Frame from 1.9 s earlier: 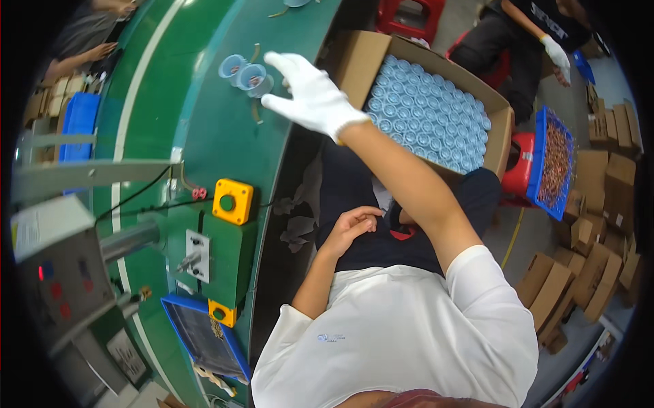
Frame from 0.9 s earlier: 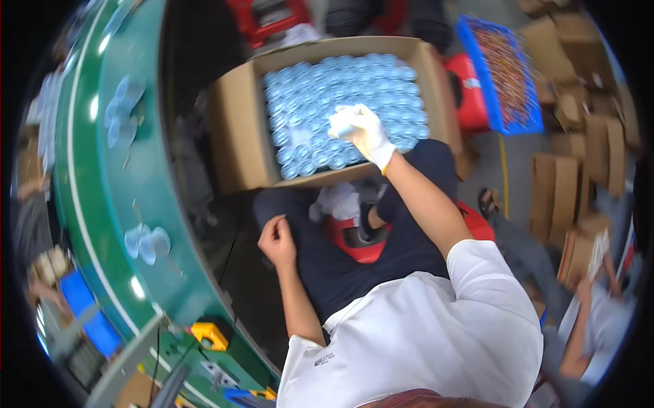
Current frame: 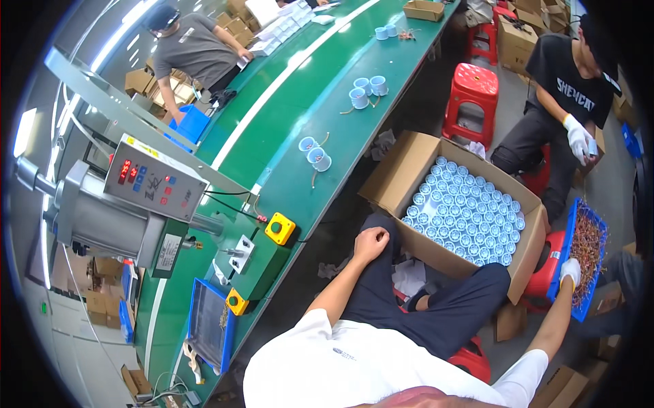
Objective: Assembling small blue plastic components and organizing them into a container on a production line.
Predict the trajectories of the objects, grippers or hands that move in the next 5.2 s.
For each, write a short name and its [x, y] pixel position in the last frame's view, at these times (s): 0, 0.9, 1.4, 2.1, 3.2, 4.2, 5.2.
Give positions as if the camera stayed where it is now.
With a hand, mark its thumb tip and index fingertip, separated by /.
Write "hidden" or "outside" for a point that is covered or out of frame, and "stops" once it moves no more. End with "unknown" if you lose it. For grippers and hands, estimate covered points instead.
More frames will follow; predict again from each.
light blue plastic cup housing: hidden hidden [434, 316] [439, 295] [423, 310] [415, 304] [414, 301]
yellow wire with metal contact: hidden [422, 314] [421, 296] [410, 298] [411, 304] [412, 304] hidden
left hand: [384, 234]/[383, 233] [424, 292]/[434, 287] [407, 293]/[406, 296] [405, 293]/[407, 293] [413, 305]/[415, 297] [411, 307]/[406, 301] [413, 306]/[421, 279]
right hand: [566, 262]/[565, 264] [439, 309]/[438, 306] [437, 299]/[438, 291] [458, 286]/[443, 275] [442, 297]/[428, 288] [431, 296]/[421, 283] [429, 293]/[419, 279]

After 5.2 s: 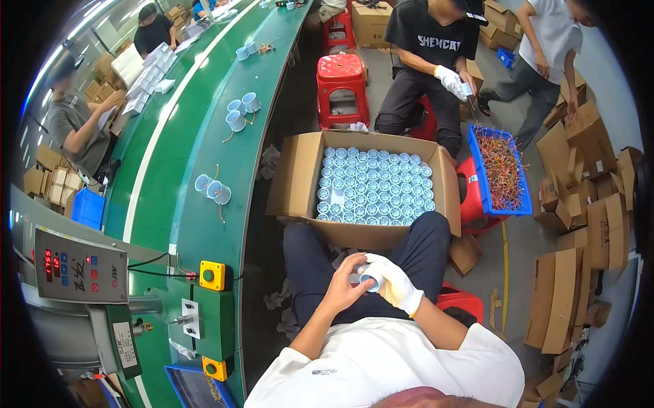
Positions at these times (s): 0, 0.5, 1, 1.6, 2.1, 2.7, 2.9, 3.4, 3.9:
light blue plastic cup housing: [372, 278] [370, 282] [364, 281] [361, 274] [274, 242] [214, 218] stops
yellow wire with metal contact: hidden hidden hidden [346, 281] [260, 259] [207, 232] stops
left hand: [374, 283]/[367, 257] [377, 282]/[372, 260] [372, 279]/[364, 257] [342, 281]/[344, 285] [293, 286]/[314, 291] [309, 272]/[314, 274] [313, 261]/[313, 262] [330, 249]/[328, 250] [326, 245]/[323, 246]
right hand: [381, 264]/[365, 257] [374, 266]/[365, 268] [369, 265]/[362, 262] [358, 261]/[346, 257] [269, 228]/[271, 230] [290, 218]/[291, 214] [353, 209]/[355, 210] [353, 219]/[354, 219] [465, 174]/[466, 168]

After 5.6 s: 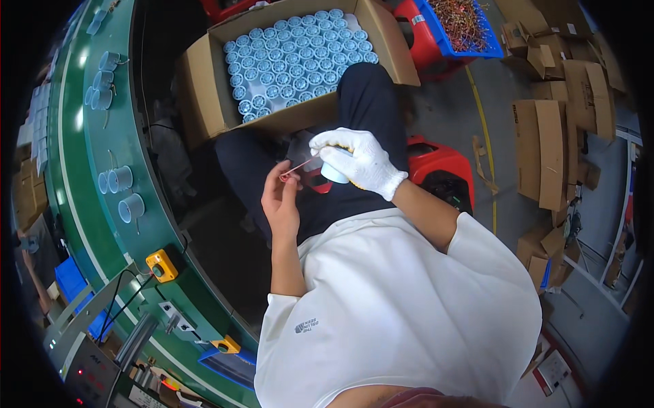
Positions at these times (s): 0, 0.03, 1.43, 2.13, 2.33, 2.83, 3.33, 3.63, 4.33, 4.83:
light blue plastic cup housing: [335, 170] [335, 171] [343, 166] [324, 164] [324, 159] [327, 155] [325, 157] [320, 164] [321, 172] [319, 178]
red wire with metal contact: [297, 167] [298, 168] [327, 177] [317, 177] [316, 172] [312, 169] [314, 173] [313, 179] hidden hidden
left hand: [292, 176]/[293, 164] [288, 175]/[289, 162] [330, 187]/[328, 183] [318, 187]/[309, 175] [313, 185]/[307, 175] [314, 180]/[304, 168] [317, 178]/[308, 167] [320, 181]/[311, 175] [324, 181]/[315, 176] [326, 181]/[299, 154]
right hand: [324, 151]/[314, 146] [324, 153]/[315, 147] [344, 132]/[323, 141] [343, 145]/[317, 130] [346, 145]/[321, 127] [347, 146]/[326, 125] [346, 145]/[321, 123] [331, 153]/[314, 134] [331, 146]/[309, 146] [328, 151]/[307, 152]

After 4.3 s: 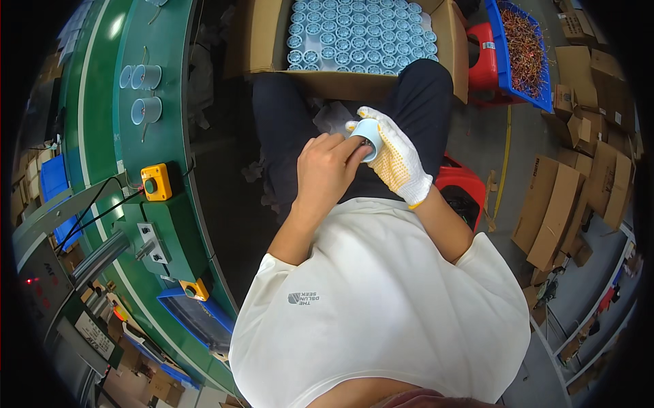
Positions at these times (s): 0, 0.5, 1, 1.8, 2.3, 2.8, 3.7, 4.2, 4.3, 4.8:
light blue plastic cup housing: [366, 140] [362, 146] [361, 149] [361, 147] [368, 143] [354, 147] [210, 124] [163, 108] stops
left hand: [368, 150]/[361, 141] [369, 150]/[354, 114] [374, 159]/[362, 116] [333, 143]/[335, 111] [322, 137]/[329, 124] [333, 135]/[345, 137] [270, 135]/[289, 135] [265, 149]/[281, 147] [270, 145]/[284, 144] [300, 146]/[298, 140]
right hand: [387, 119]/[363, 111] [380, 123]/[358, 116] [376, 129]/[356, 123] [381, 122]/[357, 115] [382, 121]/[353, 117] [350, 156]/[365, 115] [221, 141]/[209, 99] [175, 120]/[170, 97] [175, 120]/[175, 97] [169, 128]/[178, 108]

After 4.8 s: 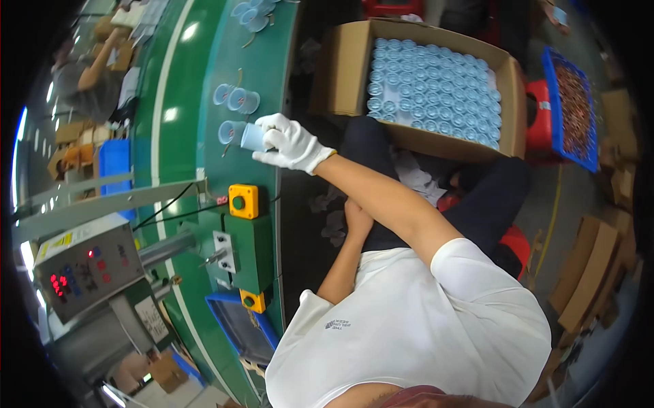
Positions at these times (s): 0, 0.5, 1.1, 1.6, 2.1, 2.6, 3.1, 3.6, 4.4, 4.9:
light blue plastic cup housing: [254, 138] [239, 137] stops
light blue plastic cup housing: hidden hidden hidden hidden hidden [481, 130] [438, 166] [443, 168] [460, 175] [451, 176]
red and white wire with contact: hidden hidden [518, 184] [522, 168] [527, 139] [507, 154] [476, 174] [432, 201] [431, 199] [431, 196]
left hand: [372, 193]/[370, 188] [378, 173]/[374, 172] [409, 194]/[403, 193] [419, 195]/[413, 197] [406, 165]/[405, 165] [413, 167]/[412, 165] [444, 192]/[434, 175] [421, 200]/[429, 192] [412, 197]/[414, 194] [425, 201]/[418, 203]
right hand: [259, 158]/[270, 142] [400, 168]/[399, 156] [512, 195]/[512, 196] [501, 182]/[500, 183] [533, 141]/[531, 146] [477, 126]/[482, 128] [455, 180]/[445, 171] [460, 181]/[447, 171] [483, 152]/[462, 145] [466, 157]/[449, 155]

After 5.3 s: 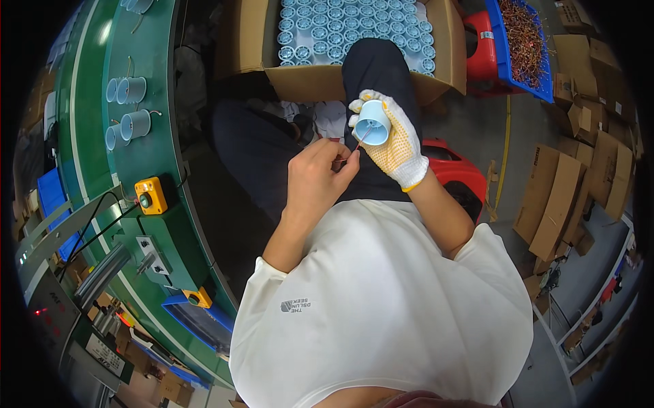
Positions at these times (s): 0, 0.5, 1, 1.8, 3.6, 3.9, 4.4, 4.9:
light blue plastic cup housing: [372, 123] [363, 118] [351, 126] [341, 132] [338, 122] [340, 121] [168, 124] [145, 89]
red and white wire with contact: [359, 144] [368, 120] [376, 98] hidden [338, 124] [337, 122] hidden hidden
left hand: [354, 154]/[345, 155] [356, 144]/[356, 127] [352, 142]/[343, 135] [347, 137]/[338, 132] [318, 114]/[328, 106] [319, 122]/[314, 113] [254, 138]/[252, 132] [259, 139]/[257, 134]
right hand: [389, 99]/[367, 96] [387, 106]/[367, 90] [369, 115]/[350, 98] [356, 115]/[338, 107] [363, 112]/[330, 112] [349, 121]/[343, 91] [167, 109]/[161, 100] [136, 96]/[153, 67]

